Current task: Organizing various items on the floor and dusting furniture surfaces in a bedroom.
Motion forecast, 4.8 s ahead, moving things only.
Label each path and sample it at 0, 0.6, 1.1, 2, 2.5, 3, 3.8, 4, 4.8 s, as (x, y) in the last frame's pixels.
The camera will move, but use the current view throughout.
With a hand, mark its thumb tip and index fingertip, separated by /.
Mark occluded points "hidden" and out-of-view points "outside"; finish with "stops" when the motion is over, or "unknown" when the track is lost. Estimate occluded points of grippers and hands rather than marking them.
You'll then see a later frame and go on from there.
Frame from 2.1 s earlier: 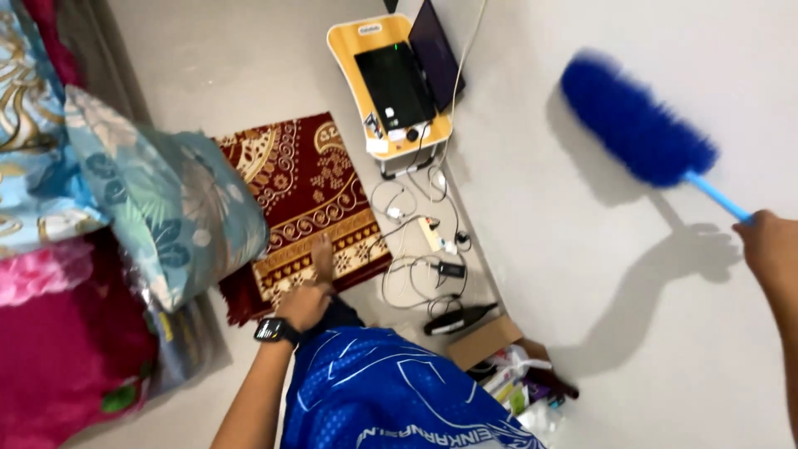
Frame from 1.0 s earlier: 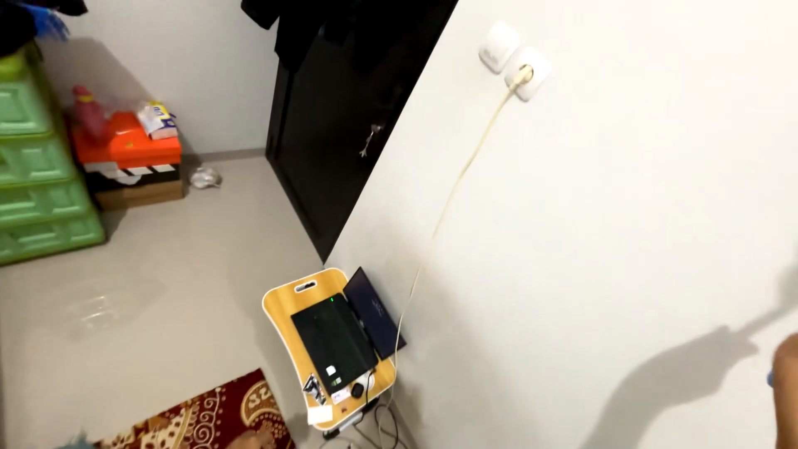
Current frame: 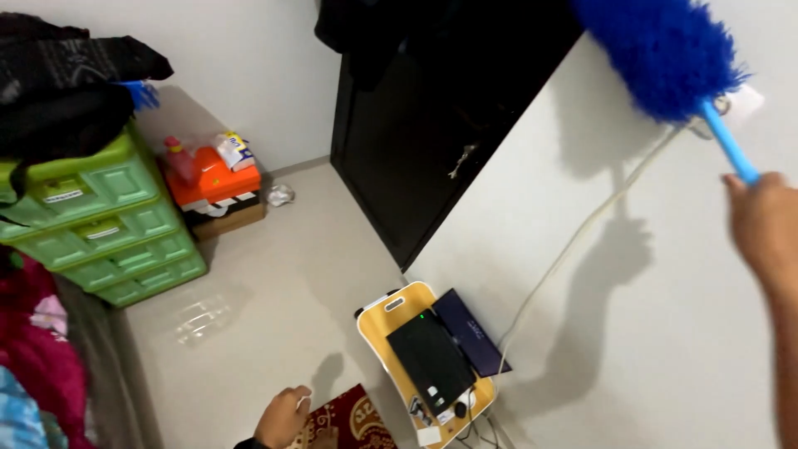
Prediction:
blue fluffy duster: (667, 62) (459, 146) (188, 90) (24, 35) (34, 29) (28, 59) (178, 241) (248, 272) (292, 360)
left hand: (307, 402)/(307, 395) (271, 389)/(272, 385) (239, 315)/(239, 311) (13, 244)/(15, 242) (16, 200)/(20, 198) (30, 224)/(45, 224) (142, 416)/(154, 411) (156, 440)/(162, 439) (201, 409)/(200, 404)
right hand: (712, 187)/(740, 205) (521, 228)/(542, 241) (297, 172)/(310, 183) (159, 86)/(182, 90) (161, 34)/(175, 34) (182, 62)/(194, 65) (269, 244)/(284, 248) (310, 286)/(327, 297) (344, 382)/(350, 379)

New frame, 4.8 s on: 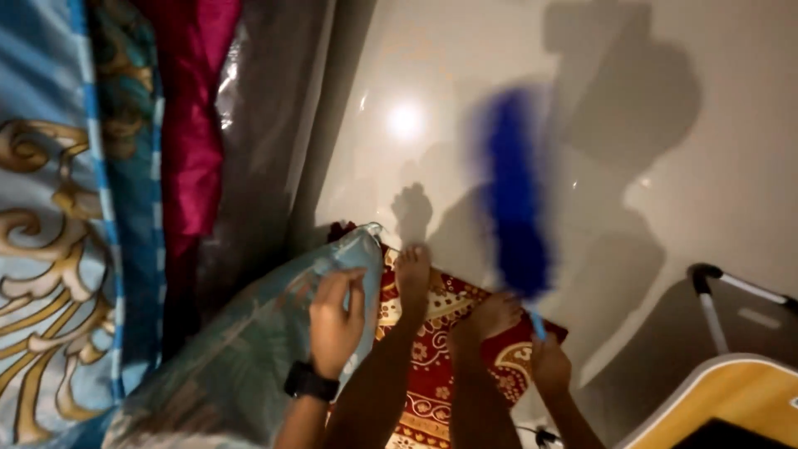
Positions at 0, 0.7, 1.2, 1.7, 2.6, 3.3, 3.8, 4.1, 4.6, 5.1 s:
blue fluffy duster: (519, 210) (670, 195) (589, 109) (596, 94) (440, 48) (581, 156) (702, 125) (722, 79) (755, 62) (786, 122)
left hand: (356, 282)/(361, 270) (400, 292)/(405, 282) (387, 288)/(391, 274) (411, 293)/(414, 276) (429, 281)/(430, 277) (454, 292)/(453, 284) (460, 297)/(459, 285) (461, 301)/(460, 292) (423, 400)/(427, 386) (441, 429)/(447, 411)
right hand: (538, 331)/(547, 337) (547, 294)/(549, 302) (520, 221)/(519, 228) (546, 199)/(545, 209) (459, 144)/(464, 156) (560, 265)/(560, 271) (624, 199)/(613, 213) (668, 148)/(648, 166) (677, 131)/(645, 156) (696, 251)/(682, 270)

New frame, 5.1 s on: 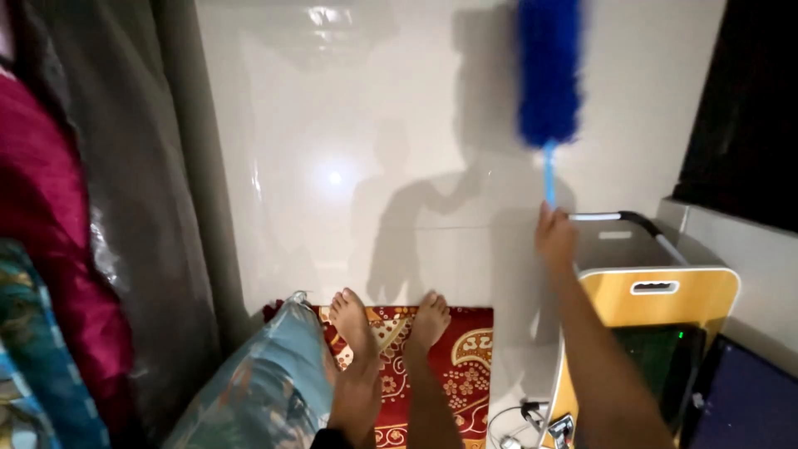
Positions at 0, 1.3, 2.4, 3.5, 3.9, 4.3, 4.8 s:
blue fluffy duster: (549, 85) outside (493, 401) (433, 178) (463, 182) (450, 348) outside
left hand: outside/(390, 440) (419, 382)/(431, 370) (486, 408)/(497, 409) (341, 253)/(350, 243) (317, 258)/(322, 250) (359, 280)/(367, 272) (428, 411)/(443, 407)
right hand: (545, 204)/(548, 222) outside (420, 406)/(410, 406) (404, 298)/(407, 307) (408, 287)/(405, 298) (356, 425)/(345, 440) (300, 448)/outside

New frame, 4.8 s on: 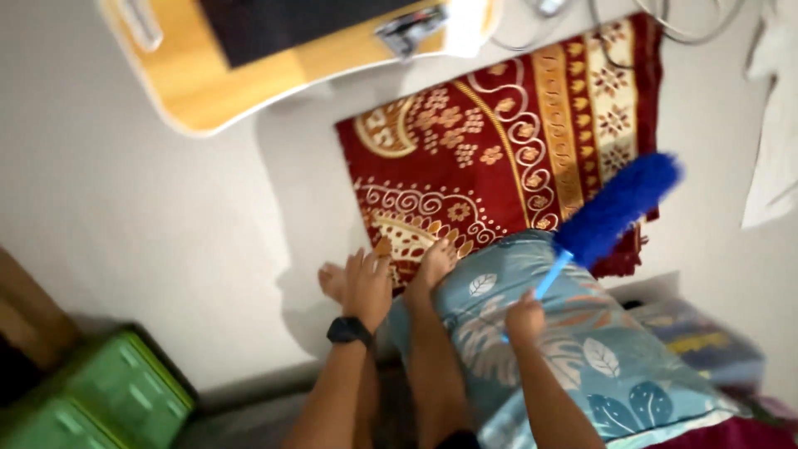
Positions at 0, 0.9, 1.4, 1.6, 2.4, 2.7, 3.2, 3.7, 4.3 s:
blue fluffy duster: (607, 218) (582, 168) (524, 159) (476, 162) (586, 234) (742, 325) outside outside outside
left hand: (387, 274)/(386, 257) (434, 245)/(437, 238) (461, 198)/(459, 194) (452, 182)/(449, 182) (466, 246)/(463, 245) (646, 332)/(640, 323) outside outside outside
right hand: (519, 300)/(530, 292) (513, 258)/(508, 270) (507, 267)/(512, 278) (516, 266)/(523, 276) (554, 339)/(539, 361) (625, 427)/(621, 438) outside outside outside

